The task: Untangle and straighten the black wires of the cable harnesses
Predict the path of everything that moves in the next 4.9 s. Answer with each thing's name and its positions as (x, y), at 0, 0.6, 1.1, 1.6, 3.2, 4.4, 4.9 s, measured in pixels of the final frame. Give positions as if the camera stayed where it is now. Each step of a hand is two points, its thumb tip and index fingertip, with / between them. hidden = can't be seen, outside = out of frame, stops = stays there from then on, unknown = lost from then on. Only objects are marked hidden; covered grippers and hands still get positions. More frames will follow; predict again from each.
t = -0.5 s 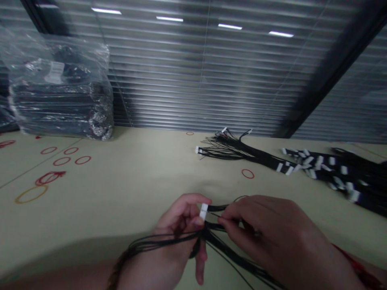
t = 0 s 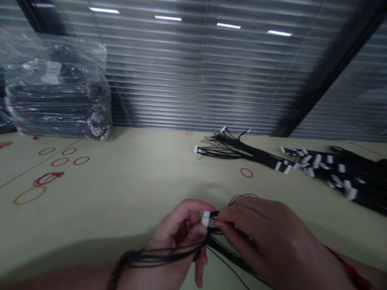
black wire harness with white connector: (209, 236) (201, 225) (204, 228) (206, 230) (201, 221) (204, 229) (204, 233)
left hand: (206, 220)/(211, 214) (203, 210)/(204, 204) (205, 213)/(207, 207) (208, 215)/(209, 209) (204, 208)/(204, 202) (208, 215)/(209, 210) (206, 215)/(210, 211)
right hand: (223, 219)/(226, 236) (245, 240)/(249, 262) (221, 230)/(229, 250) (221, 234)/(219, 246) (235, 196)/(241, 210) (230, 216)/(228, 210) (221, 177)/(228, 180)

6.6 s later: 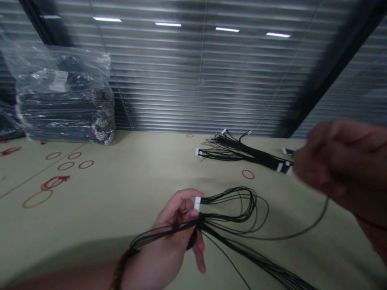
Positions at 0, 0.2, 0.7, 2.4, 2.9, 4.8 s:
black wire harness with white connector: (200, 222) (202, 225) (204, 231) (201, 223) (206, 233) (202, 220)
left hand: (204, 207)/(202, 200) (203, 210)/(205, 204) (203, 214)/(206, 206) (203, 213)/(204, 203) (205, 218)/(208, 209) (205, 209)/(205, 202)

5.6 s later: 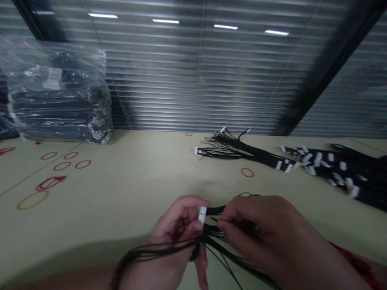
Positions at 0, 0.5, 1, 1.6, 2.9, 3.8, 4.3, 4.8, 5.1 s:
black wire harness with white connector: (205, 234) (207, 237) (210, 242) (201, 227) (197, 217) (198, 220) (196, 214) (197, 218) (200, 223)
left hand: (202, 219)/(206, 212) (202, 221)/(209, 210) (205, 230)/(212, 218) (204, 210)/(206, 207) (199, 204)/(197, 195) (196, 205)/(197, 200) (199, 202)/(196, 195) (199, 205)/(198, 194) (201, 208)/(201, 203)
right hand: (229, 222)/(229, 236) (229, 225)/(229, 239) (226, 230)/(231, 246) (243, 210)/(238, 205) (219, 172)/(225, 188) (216, 224)/(212, 241) (295, 194)/(275, 209) (278, 172)/(273, 179) (227, 215)/(230, 227)

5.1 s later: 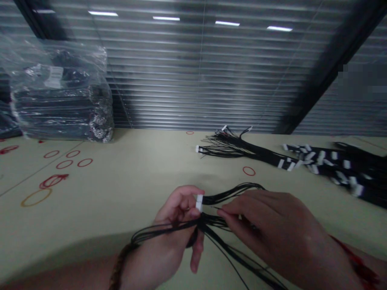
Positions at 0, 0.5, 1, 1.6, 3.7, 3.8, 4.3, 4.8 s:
black wire harness with white connector: (202, 221) (206, 228) (209, 233) (202, 222) (202, 220) (203, 222) (210, 232) (194, 206)
left hand: (202, 205)/(202, 200) (204, 212)/(205, 208) (208, 214)/(209, 216) (203, 205)/(201, 204) (201, 203)/(202, 205) (200, 206)/(203, 206) (204, 217)/(208, 214) (195, 192)/(193, 193)
right hand: (229, 212)/(232, 224) (226, 221)/(224, 227) (235, 236)/(221, 242) (228, 228)/(225, 247) (246, 192)/(253, 208) (230, 206)/(231, 220) (228, 215)/(222, 228) unknown

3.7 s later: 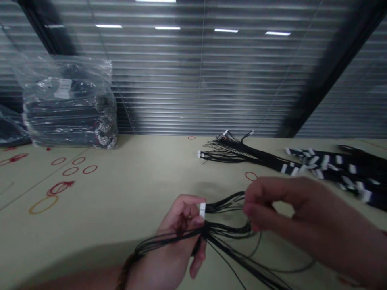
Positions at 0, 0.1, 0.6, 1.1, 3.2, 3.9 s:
black wire harness with white connector: (206, 229) (207, 232) (213, 241) (197, 214) (204, 225) (209, 236)
left hand: (204, 211)/(205, 213) (203, 214)/(206, 214) (208, 227)/(211, 223) (197, 200)/(196, 201) (204, 212)/(204, 211) (201, 221)/(205, 213)
right hand: (248, 202)/(255, 217) (233, 215)/(234, 230) (231, 224)/(225, 238) unknown

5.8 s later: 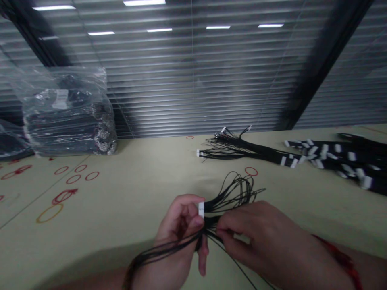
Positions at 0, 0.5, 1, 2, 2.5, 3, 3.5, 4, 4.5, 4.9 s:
black wire harness with white connector: (205, 228) (202, 220) (203, 222) (207, 229) (205, 224) (200, 221) (203, 226) (200, 219) (199, 219) (203, 227)
left hand: (202, 214)/(203, 207) (204, 208)/(202, 204) (203, 210)/(201, 204) (201, 217)/(203, 208) (201, 211)/(201, 205) (197, 206)/(197, 201) (199, 212)/(200, 205) (200, 206)/(197, 204) (200, 206)/(197, 201) (200, 212)/(201, 205)

